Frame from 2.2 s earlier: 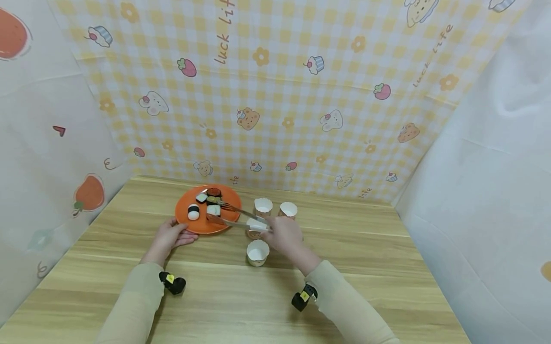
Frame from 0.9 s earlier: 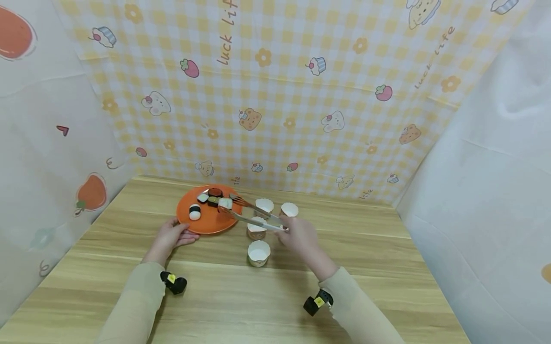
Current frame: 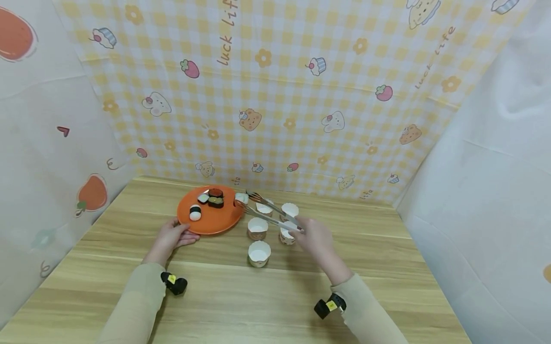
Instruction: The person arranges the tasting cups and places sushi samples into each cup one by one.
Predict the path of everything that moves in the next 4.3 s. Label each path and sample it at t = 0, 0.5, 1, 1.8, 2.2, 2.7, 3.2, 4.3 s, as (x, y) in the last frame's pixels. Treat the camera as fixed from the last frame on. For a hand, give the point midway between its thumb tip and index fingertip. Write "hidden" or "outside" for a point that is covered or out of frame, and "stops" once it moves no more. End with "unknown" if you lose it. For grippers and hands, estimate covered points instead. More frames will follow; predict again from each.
metal serving tongs: (271, 212) (278, 212) (285, 211) (291, 213) stops
white-topped sushi piece: (242, 199) (251, 196) (259, 197) (266, 200) (266, 201) (266, 202) (266, 203) (261, 207)
right hand: (287, 227) (295, 226) (303, 226) (310, 229) stops

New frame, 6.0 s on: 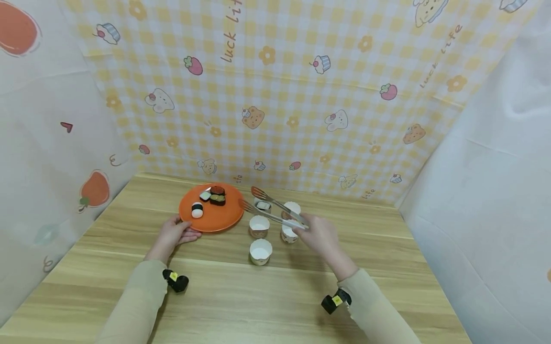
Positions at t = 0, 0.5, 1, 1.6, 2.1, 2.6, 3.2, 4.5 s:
metal serving tongs: (274, 209) (269, 209) (263, 210) (259, 208) (254, 207) (249, 205) (247, 204) (244, 204)
right hand: (292, 223) (288, 221) (280, 221) (275, 221) (270, 217) (266, 216) (264, 214) (260, 213)

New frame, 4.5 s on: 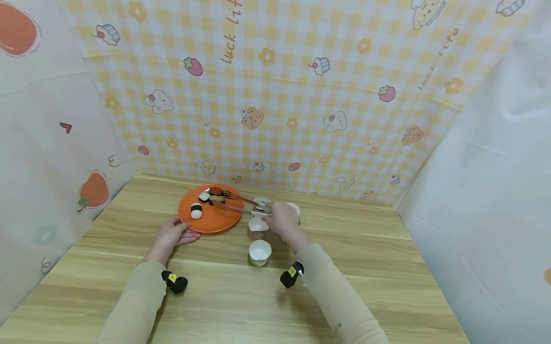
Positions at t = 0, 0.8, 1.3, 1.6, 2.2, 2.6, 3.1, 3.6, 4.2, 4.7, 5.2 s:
metal serving tongs: (243, 204) (241, 206) (240, 206) (240, 207) (240, 205) (240, 206) (240, 206) (241, 205) (244, 205) (247, 207) (254, 207)
green-topped seaweed sushi piece: (217, 200) (217, 200) (217, 201) (218, 200) (219, 199) (219, 199) (220, 200) (219, 196) (220, 195) (222, 196) (232, 196)
right hand: (259, 214) (255, 218) (255, 219) (255, 221) (256, 220) (256, 220) (258, 221) (258, 220) (260, 219) (262, 221) (272, 224)

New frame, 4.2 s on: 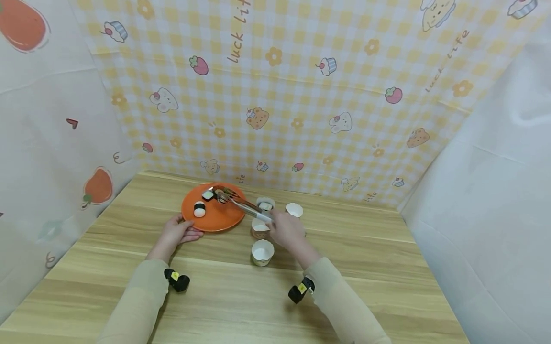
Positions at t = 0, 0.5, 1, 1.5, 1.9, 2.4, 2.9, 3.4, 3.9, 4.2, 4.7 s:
metal serving tongs: (248, 206) (251, 208) (259, 209) (272, 210) (280, 211) (292, 213) (301, 217) (310, 222) (317, 225) (320, 227) (322, 227)
green-topped seaweed sushi piece: (224, 196) (226, 197) (236, 196) (247, 196) (256, 196) (267, 195) (277, 197) (287, 201) (293, 205) stops
right hand: (264, 220) (267, 222) (276, 225) (288, 228) (298, 231) (311, 233) (319, 238) (326, 244) (333, 246) (336, 248) (338, 248)

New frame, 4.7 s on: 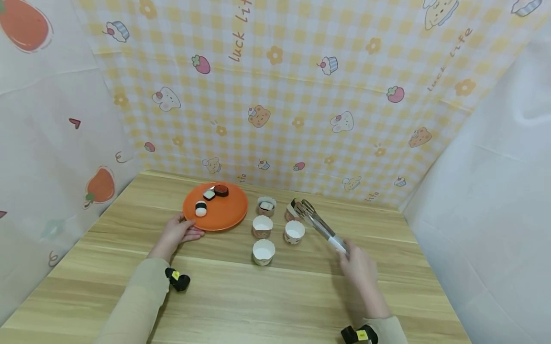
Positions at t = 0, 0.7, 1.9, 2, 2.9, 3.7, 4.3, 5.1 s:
metal serving tongs: (323, 226) (323, 224) (318, 223) (318, 222) (302, 215) (288, 211) (279, 210) (270, 207)
right hand: (339, 247) (340, 245) (333, 241) (333, 240) (318, 233) (307, 228) (297, 225) (285, 223)

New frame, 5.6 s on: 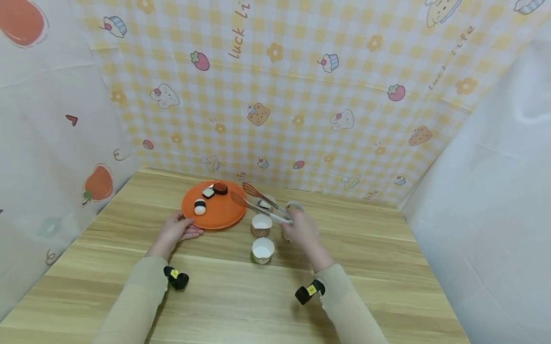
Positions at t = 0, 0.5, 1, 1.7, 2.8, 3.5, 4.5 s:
metal serving tongs: (263, 204) (258, 201) (254, 200) (249, 197) (243, 196) stops
right hand: (279, 218) (275, 214) (270, 212) (265, 209) (258, 208) stops

